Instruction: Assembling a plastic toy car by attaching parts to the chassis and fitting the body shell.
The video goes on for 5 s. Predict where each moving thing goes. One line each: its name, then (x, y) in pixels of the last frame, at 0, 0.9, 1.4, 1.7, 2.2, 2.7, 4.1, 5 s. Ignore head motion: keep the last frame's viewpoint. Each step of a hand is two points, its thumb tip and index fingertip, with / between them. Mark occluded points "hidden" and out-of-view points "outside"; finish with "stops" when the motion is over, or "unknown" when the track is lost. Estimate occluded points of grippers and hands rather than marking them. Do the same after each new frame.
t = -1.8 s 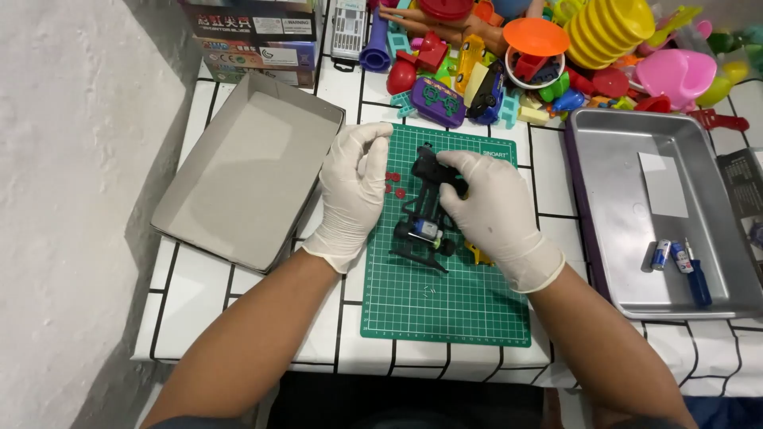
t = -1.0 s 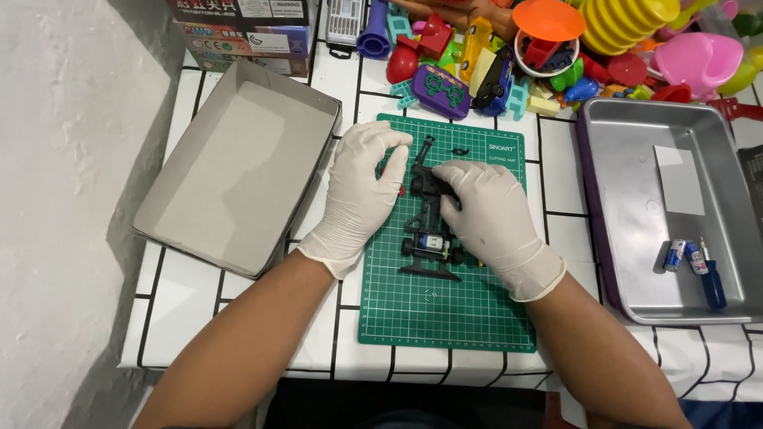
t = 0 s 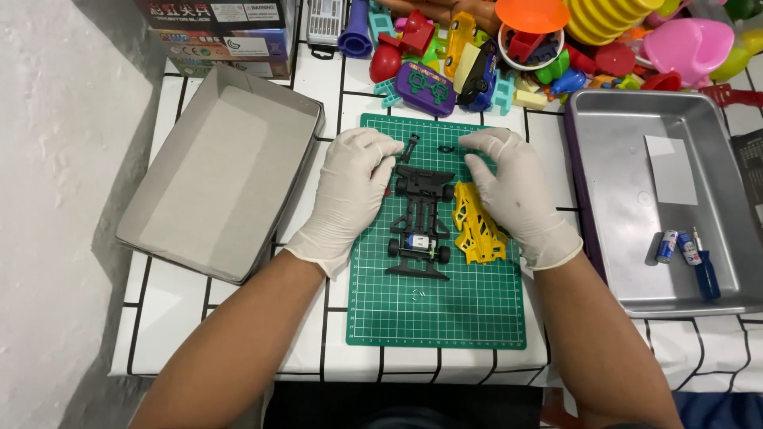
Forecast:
thin black plastic clip: (410, 148) (408, 133) (431, 171) (445, 182) (419, 213) (419, 212) (431, 209) (425, 207)
left hand: (392, 156)/(404, 149) (407, 149)/(409, 146) (418, 168)/(430, 163) (409, 174)/(429, 149) (405, 225)/(427, 193) (407, 223)/(414, 207) (410, 222)/(420, 214) (415, 211)/(413, 204)
right hand: (473, 155)/(458, 141) (475, 152)/(466, 126) (441, 174)/(439, 157) (454, 184)/(445, 174) (430, 218)/(429, 211) (430, 222)/(430, 215) (450, 216)/(442, 209) (438, 215)/(437, 210)

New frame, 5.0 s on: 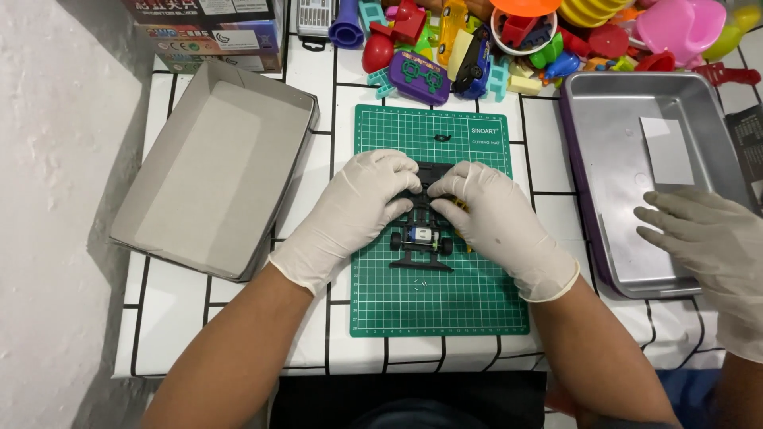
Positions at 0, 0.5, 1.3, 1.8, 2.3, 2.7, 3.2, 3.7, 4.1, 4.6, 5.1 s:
black toy car chassis: (422, 218) (422, 218) (419, 220) (421, 213) (420, 215) (419, 215) (421, 207) stops
left hand: (413, 202)/(411, 195) (411, 204)/(409, 198) (403, 217)/(422, 170) (402, 212)/(418, 172) (403, 213)/(418, 173) (403, 214)/(417, 172) (367, 155)/(381, 144) (385, 185)/(383, 161) (381, 181)/(383, 163) stops
right hand: (437, 205)/(436, 200) (438, 207)/(436, 204) (424, 210)/(424, 205) (468, 177)/(453, 174) (432, 206)/(433, 200) (431, 206)/(432, 201) (435, 198)/(435, 195) (433, 198)/(434, 195) (433, 199)/(434, 197) (431, 195)/(430, 192) (468, 155)/(464, 154)

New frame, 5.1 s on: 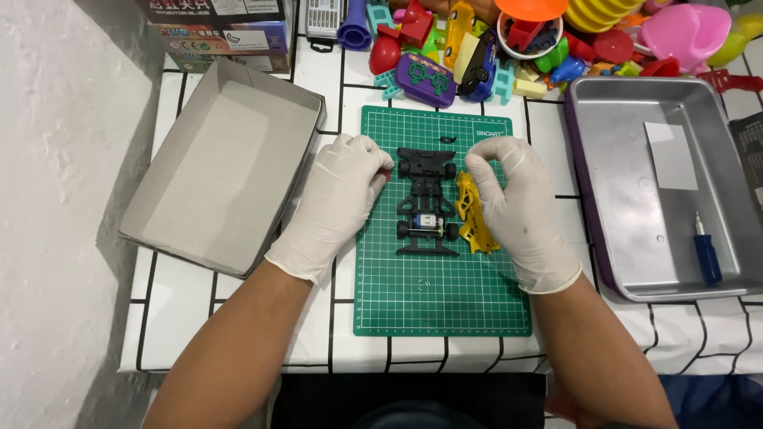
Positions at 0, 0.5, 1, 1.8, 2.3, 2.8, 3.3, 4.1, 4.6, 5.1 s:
yellow car body shell: (473, 214) (473, 214) (473, 214) (473, 214) (496, 213) (510, 214) (516, 215) (511, 206) (467, 190) (448, 181)
small yellow spoiler: hidden hidden (512, 207) (512, 207) (513, 200) (515, 193) (525, 175) (544, 225) (518, 231) (520, 237)
left hand: (384, 177)/(389, 169) (389, 181)/(389, 170) (387, 181)/(390, 173) (415, 166)/(417, 149) (492, 258)/(500, 178) (497, 256)/(515, 168) (505, 249)/(529, 156) (499, 283)/(551, 159) (473, 229)/(477, 207) (448, 217)/(453, 193)
right hand: (474, 156)/(469, 156) (496, 148)/(497, 180) (513, 152)/(502, 148) (520, 174)/(505, 170) (517, 223)/(515, 193) (509, 216)/(506, 200) (520, 198)/(525, 186) (527, 246)/(526, 229) (493, 245)/(504, 229) (507, 249)/(517, 221)

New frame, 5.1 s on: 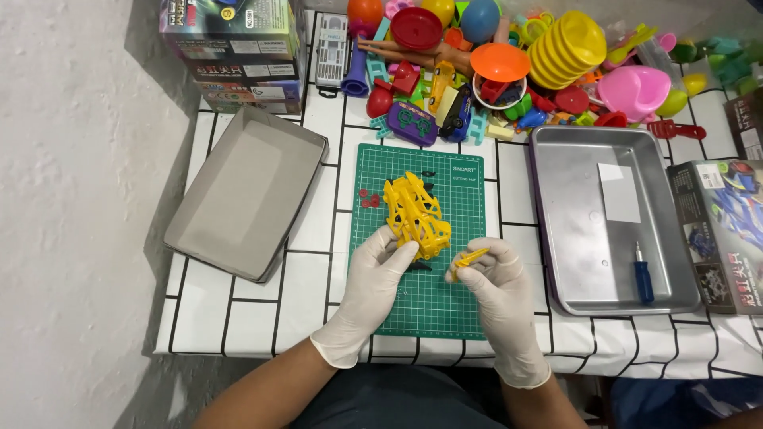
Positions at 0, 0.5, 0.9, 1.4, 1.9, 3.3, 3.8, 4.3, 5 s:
yellow car body shell: (416, 216) (428, 217) (442, 228) (445, 240) (445, 241) (461, 257) (469, 260) (473, 274) (472, 274)
small yellow spoiler: (469, 260) (450, 272) (457, 270) (455, 272) (455, 273) (457, 272) (454, 287) (455, 291) (453, 295)
left hand: (416, 243)/(422, 224) (427, 247)/(432, 225) (436, 252)/(446, 234) (435, 259)/(445, 251) (437, 261)/(446, 248) (448, 276)/(451, 248) (444, 289)/(456, 246) (444, 290)/(460, 263) (442, 296)/(457, 263)
right hand: (459, 268)/(467, 247) (454, 276)/(455, 267) (461, 274)/(461, 265) (460, 275)/(459, 267) (463, 274)/(462, 265) (459, 279)/(486, 223) (458, 296)/(465, 259) (456, 300)/(468, 269) (455, 302)/(466, 277)

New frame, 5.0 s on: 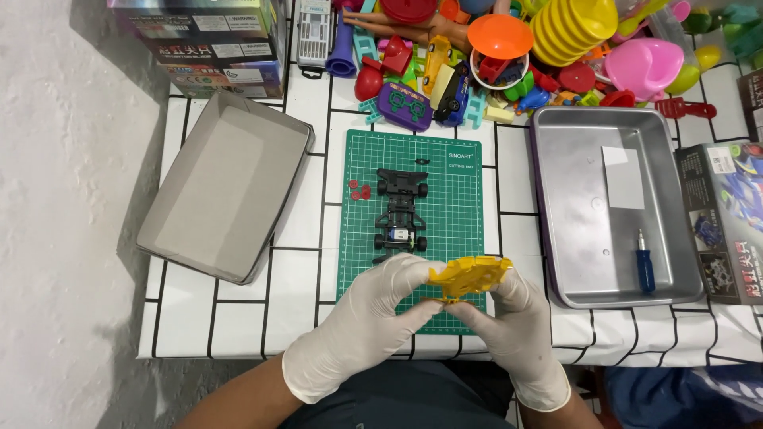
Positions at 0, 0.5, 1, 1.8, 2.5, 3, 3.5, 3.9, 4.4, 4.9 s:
yellow car body shell: (469, 275) (447, 289) (435, 293) (443, 296) (450, 307) (448, 309) (400, 307) (409, 321) (379, 299) (395, 310)
small yellow spoiler: (448, 300) (433, 315) (423, 322) (433, 319) (453, 326) (448, 328) (451, 297) (457, 300) (454, 306) (457, 315)
left hand: (437, 303)/(453, 269) (418, 316)/(429, 284) (410, 324)/(420, 289) (418, 321)/(428, 294) (429, 329)/(438, 311) (425, 324)/(435, 313) (427, 313)/(426, 294) (434, 319)/(426, 313) (415, 308)/(404, 304) (426, 324)/(420, 295)
right hand: (451, 305)/(463, 279) (434, 320)/(442, 291) (424, 328)/(431, 297) (430, 324)/(435, 300) (438, 333)/(452, 301) (434, 334)/(450, 302) (440, 322)/(441, 301) (450, 311)/(442, 302) (460, 304)/(449, 312) (453, 319)/(443, 315)

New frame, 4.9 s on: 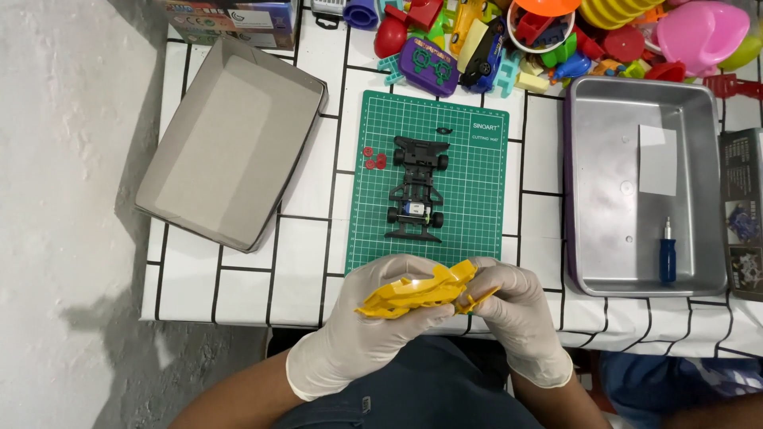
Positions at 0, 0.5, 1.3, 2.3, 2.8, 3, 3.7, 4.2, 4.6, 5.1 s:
yellow car body shell: (415, 292) (418, 291) (421, 295) (414, 286) (415, 279) (426, 272) (488, 282) (478, 276) (458, 275) (430, 237)
small yellow spoiler: (479, 299) (477, 295) (474, 285) (465, 268) (463, 265) (461, 272) (452, 304) (453, 307) (447, 304) (439, 287)
left hand: (449, 309)/(442, 277) (448, 310)/(439, 278) (450, 304)/(441, 279) (439, 288)/(425, 267) (438, 284)/(421, 267) (437, 284)/(424, 266) (449, 305)/(459, 266) (446, 306)/(446, 278) (434, 305)/(439, 281) (428, 282)/(411, 228)
right hand: (475, 304)/(464, 298) (472, 300)/(466, 292) (473, 289)/(466, 283) (457, 284)/(454, 276) (455, 283)/(452, 274) (456, 298)/(477, 229) (461, 307)/(463, 277) (459, 316)/(472, 282) (448, 311)/(456, 277) (434, 301)/(469, 232)

